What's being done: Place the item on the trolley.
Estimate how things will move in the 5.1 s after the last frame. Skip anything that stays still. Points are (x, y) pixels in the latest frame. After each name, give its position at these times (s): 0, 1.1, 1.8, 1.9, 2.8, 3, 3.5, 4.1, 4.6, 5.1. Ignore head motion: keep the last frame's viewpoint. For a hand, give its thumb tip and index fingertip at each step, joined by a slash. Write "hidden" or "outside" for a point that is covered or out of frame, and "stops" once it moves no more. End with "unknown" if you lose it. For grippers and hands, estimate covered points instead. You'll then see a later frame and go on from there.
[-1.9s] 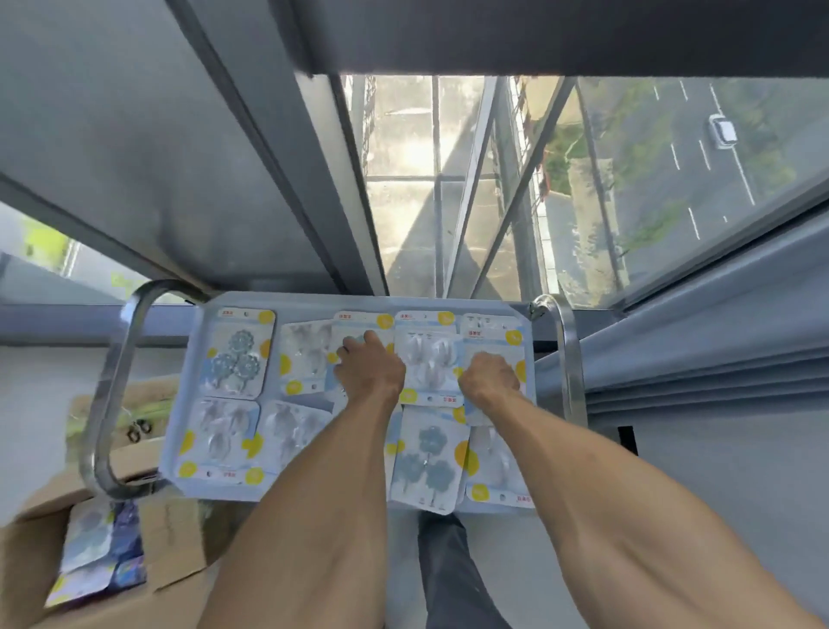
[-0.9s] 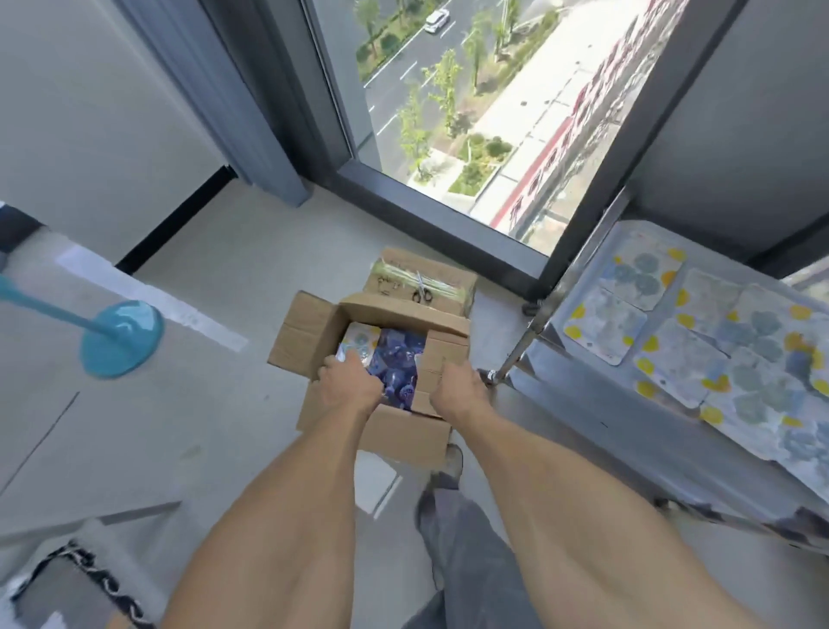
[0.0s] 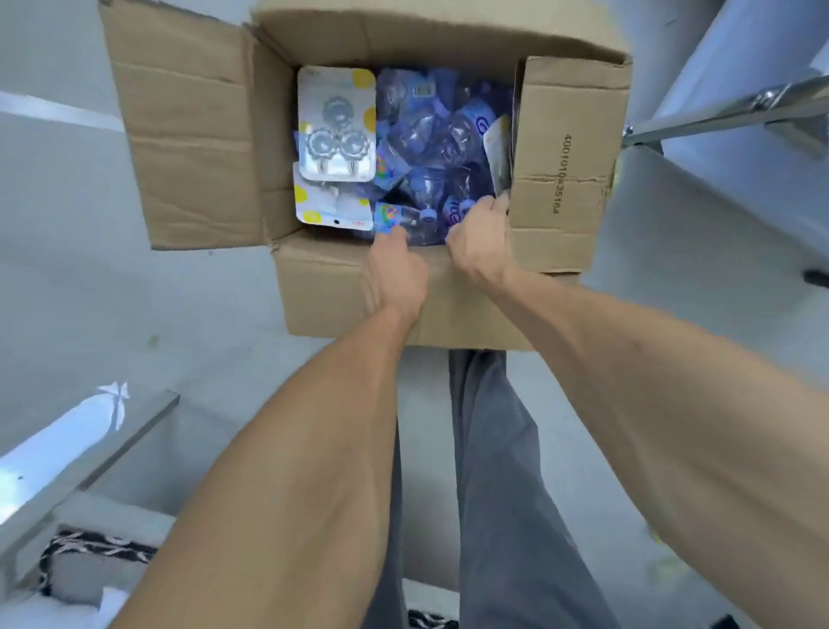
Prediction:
pack of round silver hooks: (337, 123) (337, 123) (337, 123) (337, 123) (337, 131) (331, 135) (337, 135) (367, 95) (803, 332) hidden
pack of green hexagonal hooks: (497, 153) (497, 153) (493, 131) (495, 132) (409, 172) (369, 161) (379, 177) (433, 151) outside hidden
left hand: (401, 257)/(406, 244) (341, 215)/(334, 198) (339, 184)/(335, 165) (337, 164)/(334, 147) (314, 165)/(311, 172) (310, 175)/(310, 182) (324, 186)/(317, 197) (320, 134)/(319, 143) outside/(729, 408) unknown
right hand: (464, 230)/(483, 211) (484, 200)/(505, 184) (505, 144)/(515, 120) (508, 137)/(521, 108) (433, 178)/(438, 190) (406, 123)/(370, 167) (358, 198)/(357, 190) (429, 170)/(434, 177) outside unknown

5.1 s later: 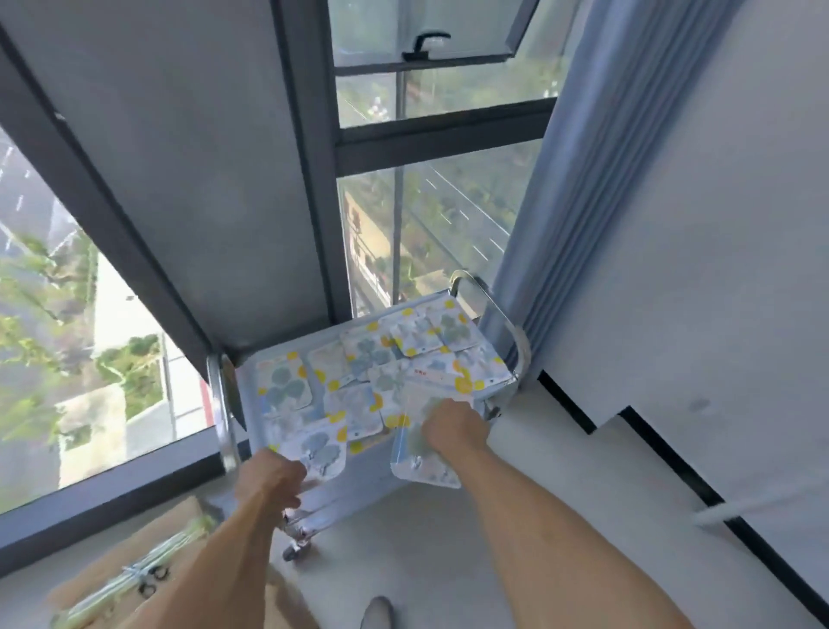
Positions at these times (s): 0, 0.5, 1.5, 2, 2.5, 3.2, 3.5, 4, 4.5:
pack of round silver hooks: (315, 451) (327, 359) stops
pack of green hexagonal hooks: (431, 431) (410, 354) (370, 346) stops
left hand: (286, 478)/(288, 489) (318, 367)/(314, 373) (320, 375)/(316, 381) (275, 435)/(266, 446) outside outside outside outside outside
right hand: (437, 421)/(439, 420) (413, 344)/(416, 345) (367, 335)/(367, 337) (304, 388)/(302, 384) (207, 619)/(207, 614) outside outside outside outside

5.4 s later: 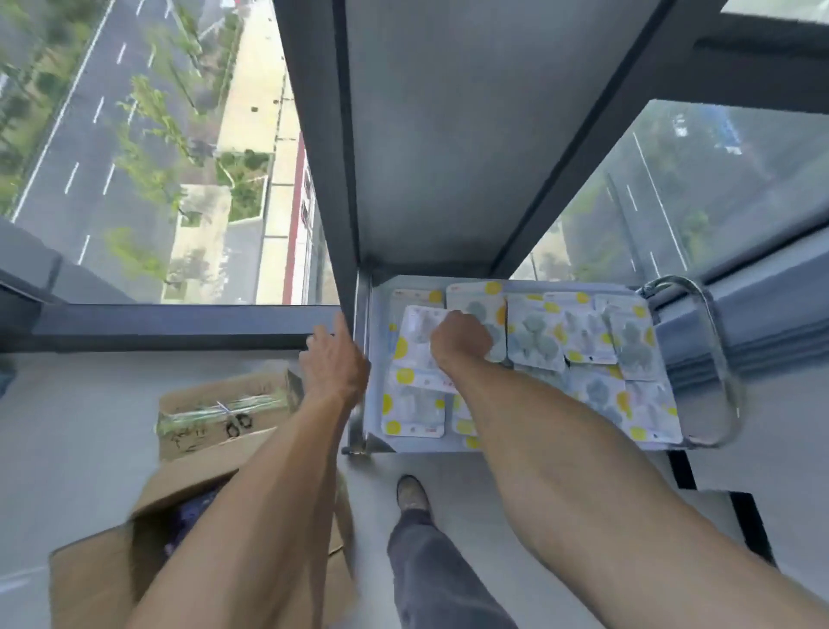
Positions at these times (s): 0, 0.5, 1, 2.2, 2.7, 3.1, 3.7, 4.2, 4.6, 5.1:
pack of white hooks: (427, 348) (409, 325) (409, 317) hidden hidden hidden hidden hidden hidden hidden
pack of blue flower hooks: hidden hidden hidden hidden (291, 517) (291, 517) (253, 549) (216, 529) stops
pack of white oval hooks: hidden hidden hidden hidden (277, 479) (277, 479) (277, 477) (280, 483) (272, 507) (270, 505)
open cardboard box: (214, 532) (214, 532) (214, 532) (214, 532) (222, 530) (234, 526) (228, 523) stops
left hand: (351, 350)/(342, 330) (349, 317)/(322, 304) (337, 344)/(314, 332) (205, 560)/(206, 556) (255, 551)/(253, 547) (289, 522)/(287, 532) (246, 539)/(248, 548) (242, 546)/(245, 532) (226, 542)/(220, 550) (228, 535)/(223, 539)
right hand: (454, 328)/(452, 326) (428, 317)/(424, 314) (399, 330)/(398, 313) (241, 552)/(255, 537) (311, 500)/(314, 480) (297, 481)/(302, 483) (278, 472)/(294, 474) (287, 478)/(295, 477) (285, 513)/(288, 511) (278, 506)/(284, 510)

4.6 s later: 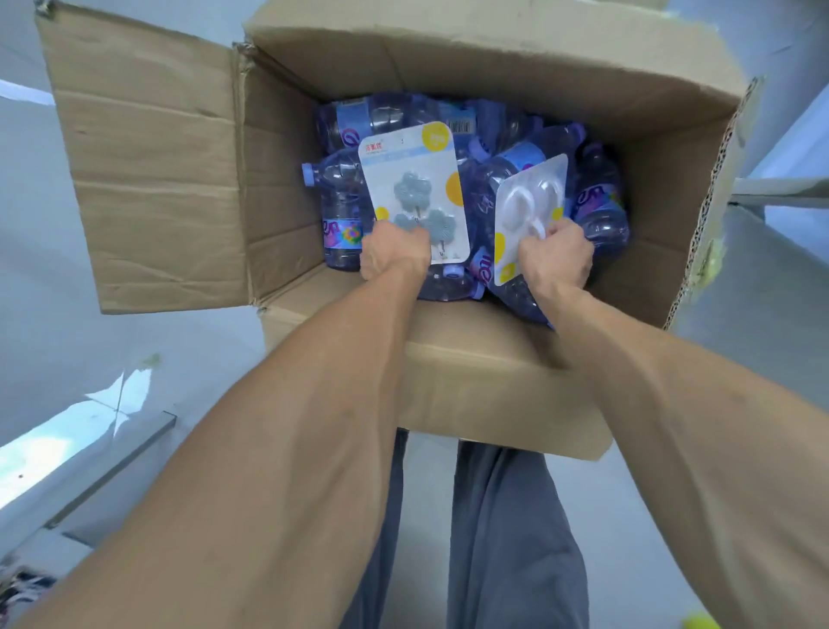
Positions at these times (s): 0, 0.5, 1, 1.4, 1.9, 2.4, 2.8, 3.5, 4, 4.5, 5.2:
pack of blue flower hooks: (414, 195) (416, 199) (364, 223) hidden hidden hidden hidden hidden hidden hidden hidden
pack of white oval hooks: (530, 217) (541, 212) (511, 222) hidden hidden hidden hidden hidden hidden hidden hidden
left hand: (414, 230)/(395, 235) (422, 220)/(406, 220) (353, 245)/(338, 255) unknown
right hand: (537, 242)/(540, 240) (547, 222)/(545, 236) (556, 253)/(541, 273) unknown

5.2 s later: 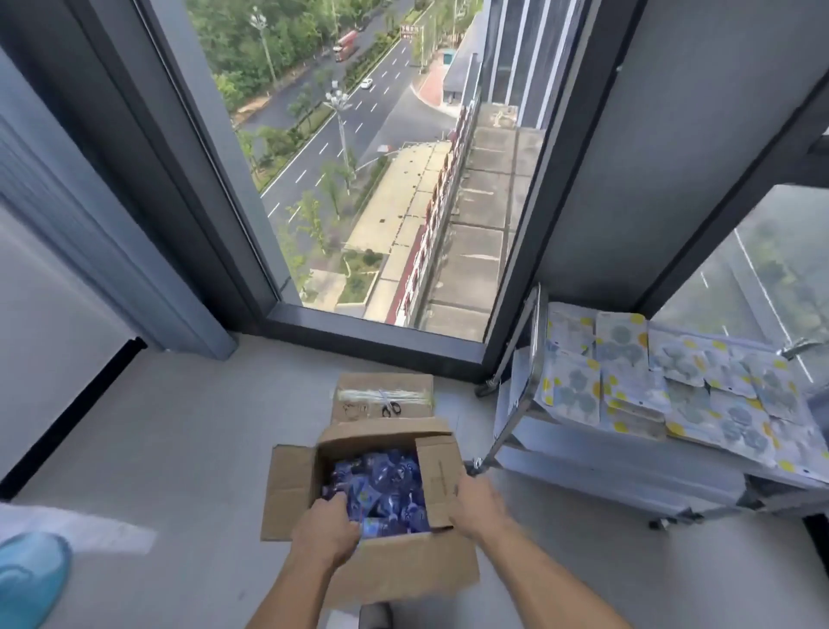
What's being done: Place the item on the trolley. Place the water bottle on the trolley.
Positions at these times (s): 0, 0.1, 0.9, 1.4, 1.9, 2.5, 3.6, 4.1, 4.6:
clear Ganten water bottle: hidden hidden (374, 476) (380, 473) (369, 484) (425, 478) (551, 507) (557, 498) (546, 490)
clear Ganten water bottle: hidden hidden (397, 469) (408, 465) (397, 473) (459, 469) (599, 530) (595, 525) (583, 515)
left hand: (353, 522)/(347, 519) (345, 533)/(342, 530) (374, 502)/(366, 492) (381, 491)/(366, 477) (386, 487)/(368, 491) (420, 471)/(429, 469) (546, 497)/(565, 501) (557, 493)/(568, 490) (556, 489)/(556, 483)
right hand: (455, 503)/(451, 495) (437, 520)/(436, 518) (401, 480)/(404, 462) (398, 457)/(422, 460) (394, 471)/(393, 469) (463, 464)/(448, 468) (609, 523)/(589, 509) (604, 513)/(585, 512) (588, 497)/(580, 501)

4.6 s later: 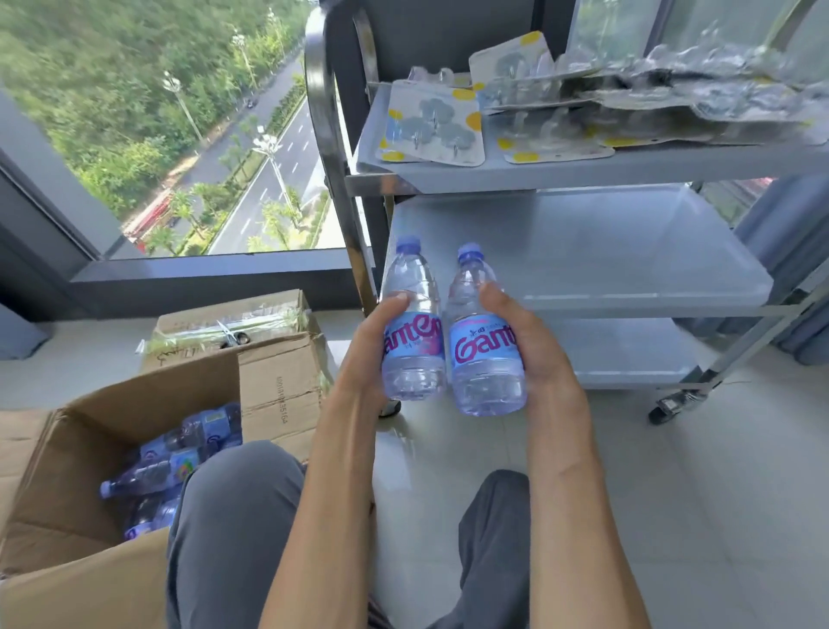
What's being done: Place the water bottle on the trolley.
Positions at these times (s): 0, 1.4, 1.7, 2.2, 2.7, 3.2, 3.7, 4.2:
clear Ganten water bottle: (412, 322) (427, 220) (425, 211) (426, 193) (420, 189) (422, 186) (421, 206) (421, 206)
clear Ganten water bottle: (483, 333) (465, 220) (467, 208) (465, 193) (456, 186) (457, 185) (454, 205) (454, 205)
left hand: (419, 301)/(432, 308) (432, 245)/(413, 215) (431, 236)/(412, 212) (426, 219)/(415, 194) (422, 215)/(404, 190) (420, 211)/(403, 185) (404, 230)/(399, 207) (327, 329)/(343, 323)
right hand: (484, 291)/(471, 306) (453, 240)/(476, 216) (458, 226)/(488, 204) (463, 210)/(489, 185) (454, 196)/(477, 172) (455, 196)/(479, 171) (460, 220)/(472, 195) (445, 291)/(443, 276)

